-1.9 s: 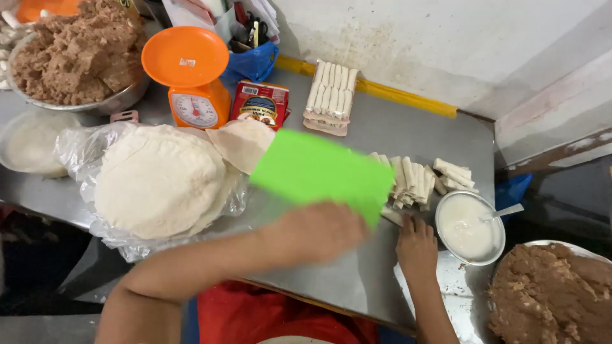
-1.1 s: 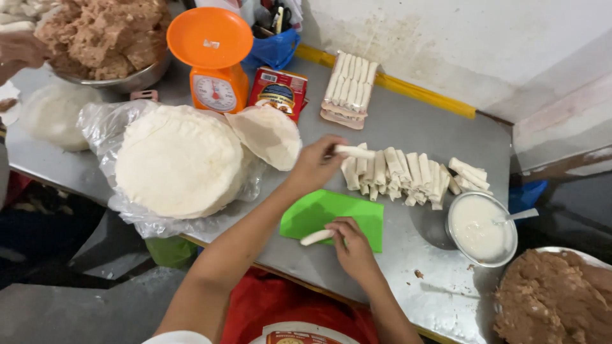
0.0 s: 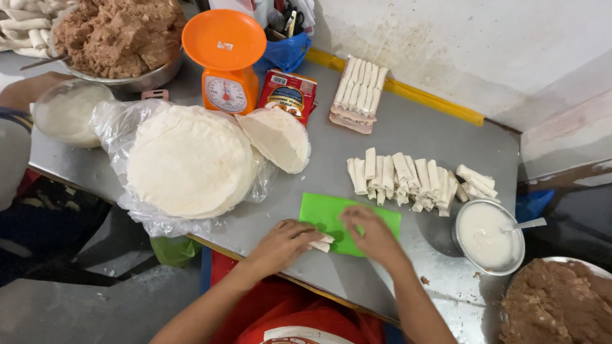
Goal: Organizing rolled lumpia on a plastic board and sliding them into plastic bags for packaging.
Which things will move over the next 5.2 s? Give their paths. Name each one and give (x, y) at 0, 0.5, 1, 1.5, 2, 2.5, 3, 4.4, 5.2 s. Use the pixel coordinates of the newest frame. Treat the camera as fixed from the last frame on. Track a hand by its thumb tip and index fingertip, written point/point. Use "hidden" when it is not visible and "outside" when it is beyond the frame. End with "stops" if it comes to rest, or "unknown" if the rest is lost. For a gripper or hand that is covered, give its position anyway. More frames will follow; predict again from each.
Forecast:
rolled lumpia: (318, 246) (333, 246) (332, 245) (330, 245) (330, 245) (330, 245) (330, 245) (332, 253) (329, 253)
rolled lumpia: (321, 238) (337, 239) (332, 237) (333, 237) (333, 237) (333, 237) (333, 237) (333, 245) (331, 244)
rolled lumpia: hidden (372, 158) (331, 226) (337, 225) (334, 224) (337, 231) (337, 231) (334, 237) (333, 236)
bunch of three lumpia rolls: hidden hidden (343, 178) (339, 176) (372, 222) (378, 220) (371, 217) (332, 217) (338, 216)
left hand: (312, 246)/(320, 237) (329, 247)/(337, 235) (328, 247)/(331, 236) (332, 248)/(334, 221) (319, 226)/(325, 216) (333, 251)/(335, 224) (335, 255)/(338, 226) (323, 223)/(312, 195) (381, 183)/(377, 166)
right hand: (350, 227)/(344, 223) (368, 166)/(376, 163) (346, 232)/(336, 223) (331, 190)/(346, 172) (374, 238)/(379, 216) (382, 236)/(379, 226) (356, 229)/(346, 225) (355, 219)/(353, 199) (419, 222)/(421, 206)

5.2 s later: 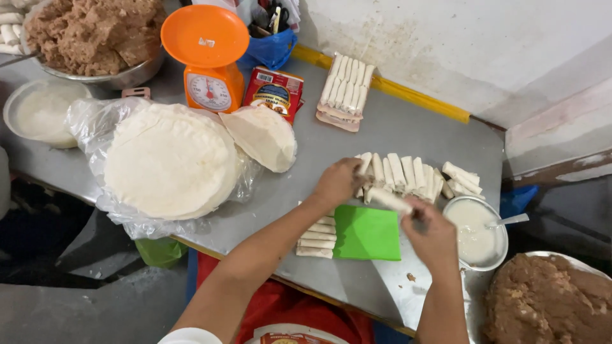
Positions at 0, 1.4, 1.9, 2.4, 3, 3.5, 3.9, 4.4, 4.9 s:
rolled lumpia: (389, 200) (361, 255) (351, 253) stops
rolled lumpia: (363, 166) (361, 245) (353, 244) stops
rolled lumpia: hidden hidden (358, 168) (344, 176) (361, 229) (352, 229) stops
rolled lumpia: hidden hidden (405, 200) (371, 215) (374, 214) (363, 222) (358, 221) (350, 220) (350, 220)
rolled lumpia: hidden hidden hidden (350, 188) (350, 188) (350, 188) (348, 190) (350, 212) (350, 212)
left hand: (366, 181)/(362, 164) (353, 259)/(355, 236) (365, 178)/(350, 164) (336, 186)/(336, 163) (353, 240)/(358, 223) (361, 266)/(357, 229) (361, 267)/(357, 223) (367, 258)/(349, 204) (282, 167)/(284, 149)
right hand: (402, 219)/(404, 204) (401, 209)/(402, 196) (411, 206)/(411, 202) (367, 233)/(361, 224) (391, 220)/(388, 211) (379, 223)/(367, 225) (358, 201)/(362, 195) (378, 218)/(376, 200) (375, 242)/(393, 215)

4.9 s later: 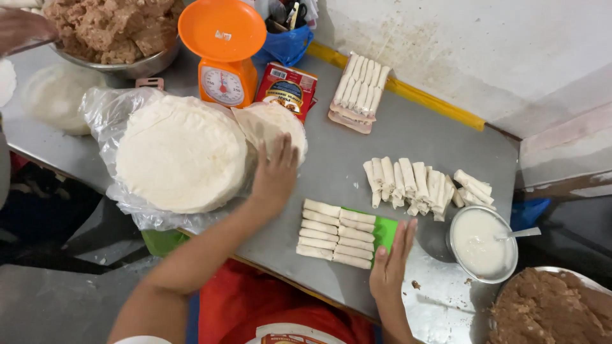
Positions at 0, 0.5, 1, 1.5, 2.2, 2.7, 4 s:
green plastic board: (363, 235) (363, 235) (363, 235) (363, 235) (363, 235) (363, 235) (385, 281)
small stack of round wrappers: (273, 134) (278, 201) stops
printed plastic packaging bag: (286, 93) (286, 93) (284, 104) (301, 227) (345, 284) (284, 217) (318, 206)
left hand: (293, 166)/(296, 148) (283, 177)/(285, 181) (282, 136)/(283, 126) (344, 254)/(331, 253) (343, 218)/(349, 221) (311, 214)/(309, 189) (336, 235)/(343, 222)
right hand: (384, 248)/(404, 222) (374, 259)/(386, 235) (372, 258)/(384, 234) (335, 252)/(340, 226) (367, 242)/(370, 264) (337, 284)/(343, 211) (354, 284)/(371, 252)

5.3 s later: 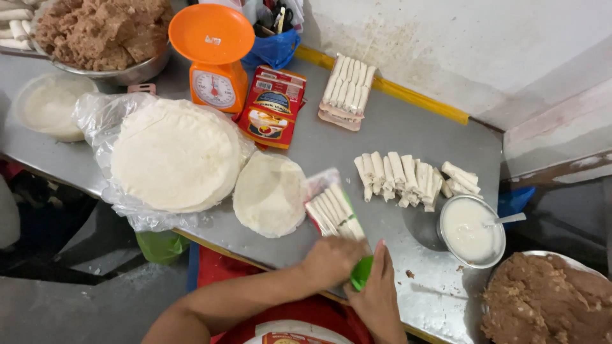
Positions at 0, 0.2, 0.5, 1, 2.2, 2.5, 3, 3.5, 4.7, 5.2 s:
green plastic board: (348, 244) (346, 244) (350, 237) (360, 236) (399, 211) (386, 221) (384, 229) (359, 209) (339, 228) (339, 228)
printed plastic packaging bag: (334, 212) (333, 212) (336, 211) (342, 209) (366, 220) (360, 228) (374, 239) (369, 270) (218, 31) (216, 32)
left hand: (354, 251)/(361, 252) (359, 242)/(365, 233) (362, 249)/(370, 240) (346, 204)/(350, 178) (366, 242)/(367, 214) (365, 244)/(367, 229) (375, 255)/(381, 234) (362, 267)/(372, 254) (173, 25)/(171, 24) (141, 6)/outside
right hand: (350, 284)/(383, 242) (345, 280)/(377, 241) (349, 267)/(380, 236) (377, 252)/(391, 232) (389, 239)/(382, 236) (379, 248)/(365, 241) (394, 232)/(402, 216) (416, 216)/(412, 220) (357, 259)/(373, 243) (358, 259)/(373, 243)

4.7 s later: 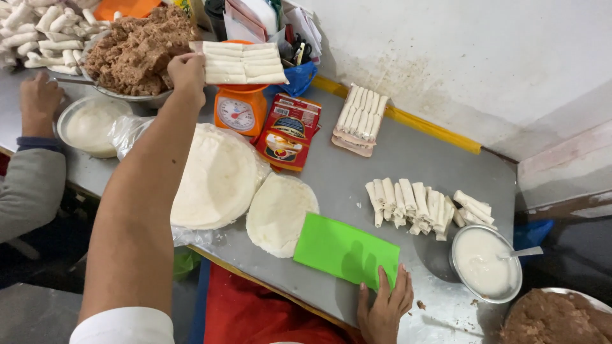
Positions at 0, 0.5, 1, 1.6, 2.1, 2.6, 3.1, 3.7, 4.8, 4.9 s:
printed plastic packaging bag: (241, 64) (239, 65) (239, 65) (241, 63) (349, 69) (363, 113) stops
rolled lumpia: hidden hidden hidden hidden hidden hidden (363, 207) (341, 189) (325, 278) (327, 277)
rolled lumpia: hidden hidden hidden hidden hidden hidden hidden (349, 218) (328, 270) (330, 270)
left hand: (201, 59)/(199, 57) (175, 43)/(175, 37) (262, 153)/(269, 153) (194, 68)/(206, 80) (338, 39)/(335, 46) (367, 164)/(371, 162) (355, 217)/(357, 196) (340, 188)/(340, 187) (324, 284)/(330, 264) (324, 283)/(331, 264)
right hand: (364, 285)/(381, 269) (364, 285)/(381, 269) (363, 287)/(380, 270) (364, 287)/(380, 270) (365, 286)/(381, 271) (419, 228)/(428, 216) (402, 223)/(397, 200) (358, 227)/(360, 214) (372, 226)/(374, 215) (373, 224)/(373, 216)

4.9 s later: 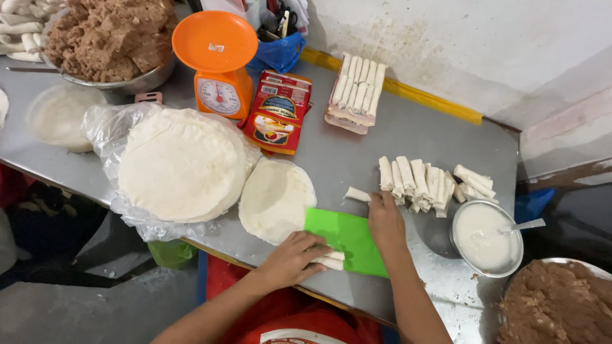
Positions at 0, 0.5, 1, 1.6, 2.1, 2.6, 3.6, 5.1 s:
rolled lumpia: (360, 195) (342, 251) stops
handful of lumpia rolls: (472, 183) (472, 183) (466, 179) (426, 149) (338, 172) (343, 174) stops
rolled lumpia: hidden hidden hidden hidden hidden (338, 235) (341, 247) (341, 247)
rolled lumpia: hidden hidden hidden hidden hidden (356, 183) (347, 181) (343, 238)
left hand: (325, 269)/(332, 250) (329, 271)/(337, 246) (332, 270)/(341, 247) (330, 271)/(339, 247) (330, 271)/(337, 243) (330, 270)/(335, 248) (344, 277)/(342, 242) (344, 276)/(342, 234)
right hand: (373, 205)/(373, 196) (442, 190)/(449, 174) (454, 204)/(468, 164) (439, 167)/(426, 136) (345, 184)/(336, 166) (344, 242)/(338, 226) (358, 192)/(356, 182) (361, 207)/(362, 197)

